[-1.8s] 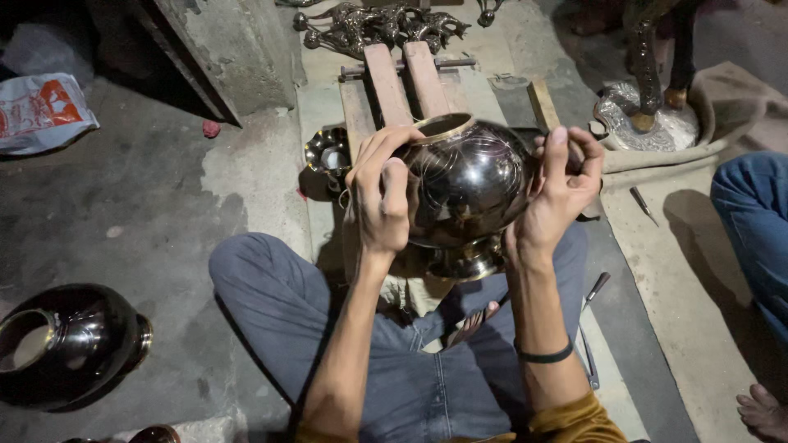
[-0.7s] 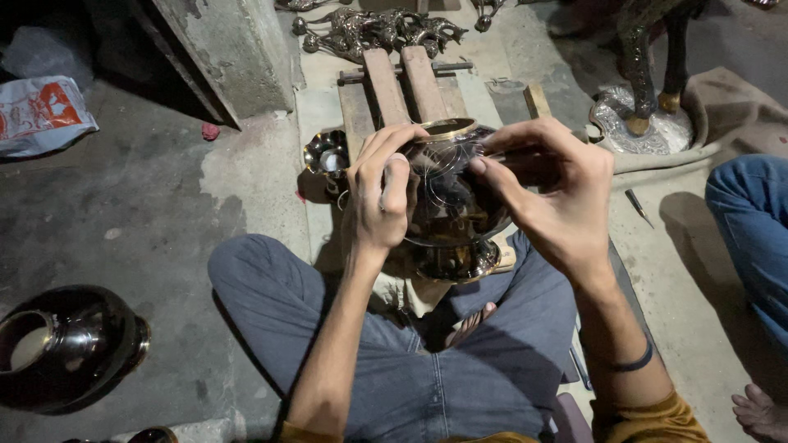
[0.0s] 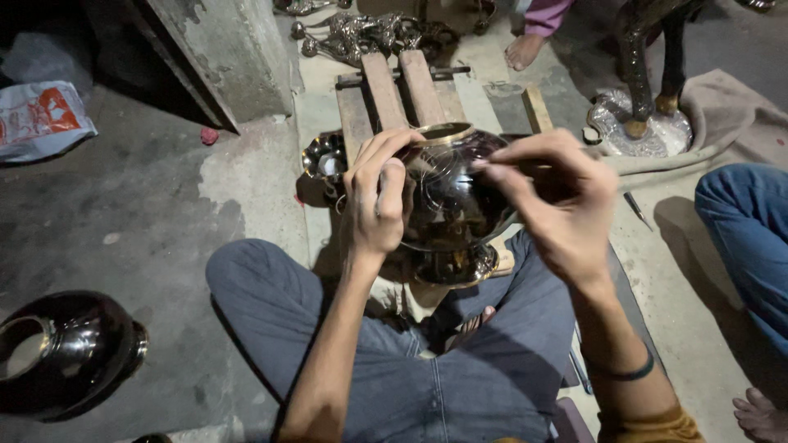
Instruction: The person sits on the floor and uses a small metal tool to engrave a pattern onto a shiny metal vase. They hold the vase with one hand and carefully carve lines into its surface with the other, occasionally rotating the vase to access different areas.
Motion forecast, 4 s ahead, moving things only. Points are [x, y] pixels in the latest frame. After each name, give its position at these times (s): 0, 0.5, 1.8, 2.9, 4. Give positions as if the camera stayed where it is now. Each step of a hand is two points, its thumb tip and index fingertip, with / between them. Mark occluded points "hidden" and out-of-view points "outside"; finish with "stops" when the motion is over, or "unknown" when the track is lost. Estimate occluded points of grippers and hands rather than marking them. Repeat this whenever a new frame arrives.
thin metal engraving tool: [534, 160] [572, 160] [596, 186] [514, 141] [549, 160]
right hand: [497, 170]/[500, 157] [554, 148]/[550, 130] [583, 147]/[584, 120] [470, 166]/[474, 144] [519, 172]/[524, 146]

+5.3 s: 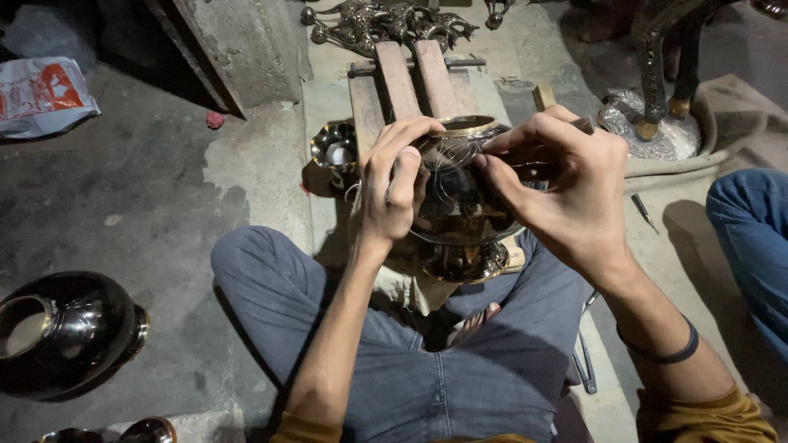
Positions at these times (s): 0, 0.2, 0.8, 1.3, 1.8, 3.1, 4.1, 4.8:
thin metal engraving tool: [531, 140] [532, 139] [533, 136] [535, 136] [531, 137] [534, 146] [549, 164] [598, 169]
left hand: [410, 153]/[431, 129] [411, 153]/[432, 128] [411, 151]/[432, 128] [410, 151]/[433, 127] [408, 153]/[429, 129] [407, 150]/[429, 128] [403, 146]/[427, 124] [387, 164]/[406, 139]
right hand: [487, 156]/[494, 142] [489, 157]/[500, 145] [495, 159]/[500, 144] [492, 159]/[500, 147] [489, 158]/[498, 144] [503, 175]/[509, 162] [520, 197]/[523, 174] [584, 171]/[597, 152]

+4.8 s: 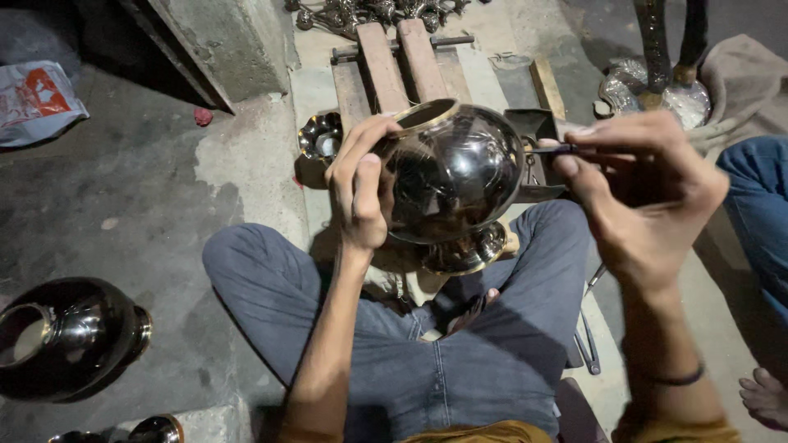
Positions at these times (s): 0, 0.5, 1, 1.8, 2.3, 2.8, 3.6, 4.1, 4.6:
thin metal engraving tool: [589, 150] [548, 139] [544, 127] [550, 128] [553, 130] [554, 139] [555, 152] [557, 163] [552, 179]
left hand: [370, 155]/[390, 127] [368, 181]/[380, 146] [370, 180]/[381, 145] [370, 177]/[381, 142] stops
right hand: [574, 152]/[587, 131] [501, 145]/[512, 114] [496, 138]/[504, 123] [502, 138]/[506, 125] [503, 140]/[514, 137] [504, 147]/[514, 144] [505, 156]/[516, 146] [508, 163]/[521, 163] [505, 173]/[521, 171]

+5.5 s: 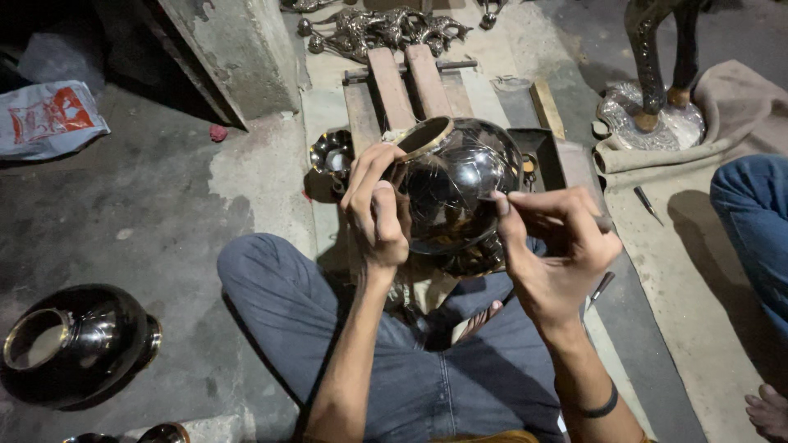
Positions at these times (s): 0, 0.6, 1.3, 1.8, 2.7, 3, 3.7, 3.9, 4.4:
thin metal engraving tool: [547, 210] [545, 214] [540, 227] [540, 229] [515, 158] [509, 158] [509, 157] [511, 161] [559, 158]
left hand: [382, 185]/[395, 152] [382, 186]/[396, 152] [384, 184]/[396, 150] [384, 183]/[398, 149] [389, 161]/[412, 137] [390, 161]/[413, 135] [391, 160]/[414, 132] [391, 160]/[414, 134] [385, 168]/[405, 140]
right hand: [505, 198]/[517, 197] [503, 201]/[515, 201] [498, 211]/[513, 214] [499, 216]/[512, 218] [498, 194]/[487, 176] [499, 197]/[488, 181] [498, 198]/[493, 181] [502, 200]/[493, 185] [530, 165]/[542, 143]

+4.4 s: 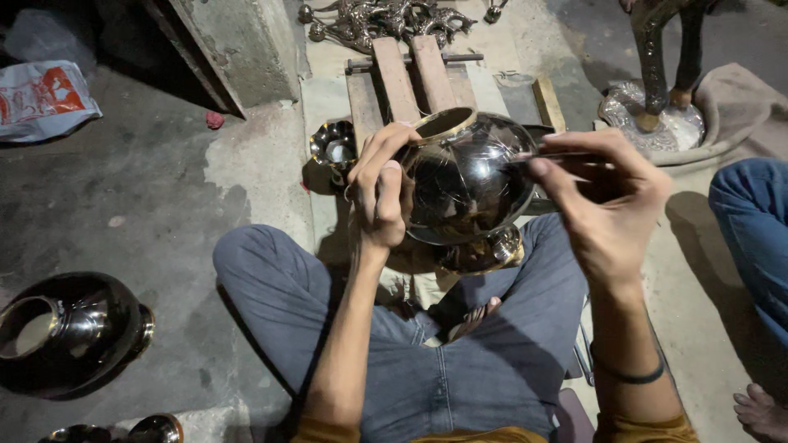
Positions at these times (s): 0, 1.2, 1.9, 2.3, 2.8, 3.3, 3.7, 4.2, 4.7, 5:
thin metal engraving tool: [566, 156] [562, 144] [572, 152] [571, 167] [568, 184] [564, 192] [559, 203] [556, 211] [550, 221] [559, 166]
right hand: [537, 162]/[550, 140] [516, 148]/[525, 137] [524, 158]/[535, 151] [525, 165]/[536, 158] [519, 175]/[532, 179] [516, 180]/[530, 180] [513, 187]/[527, 187] [513, 194]/[527, 195] [503, 204]/[517, 203] [511, 171]/[518, 153]

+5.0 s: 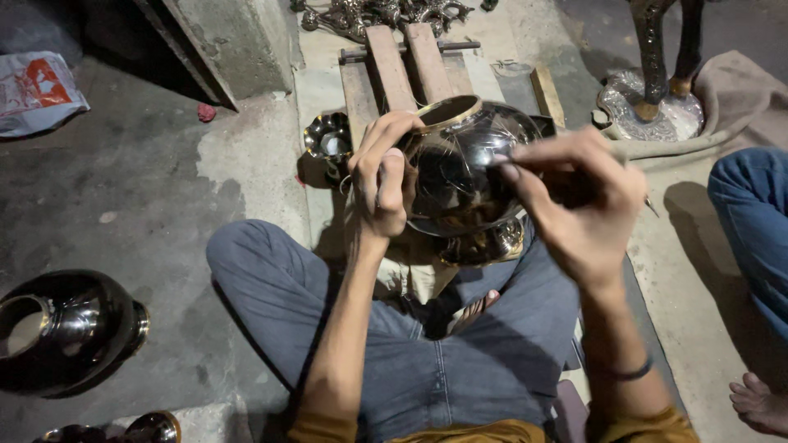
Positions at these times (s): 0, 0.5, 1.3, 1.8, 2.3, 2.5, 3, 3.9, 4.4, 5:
thin metal engraving tool: [560, 156] [512, 130] [511, 130] [507, 126] [500, 123] [496, 123] [497, 124] [501, 128] stops
right hand: [510, 162]/[518, 143] [479, 156]/[479, 132] [480, 155]/[483, 133] [476, 159]/[476, 139] [478, 158]/[472, 137] [483, 165]/[480, 147] [480, 168]/[473, 150] [484, 173]/[484, 154] stops

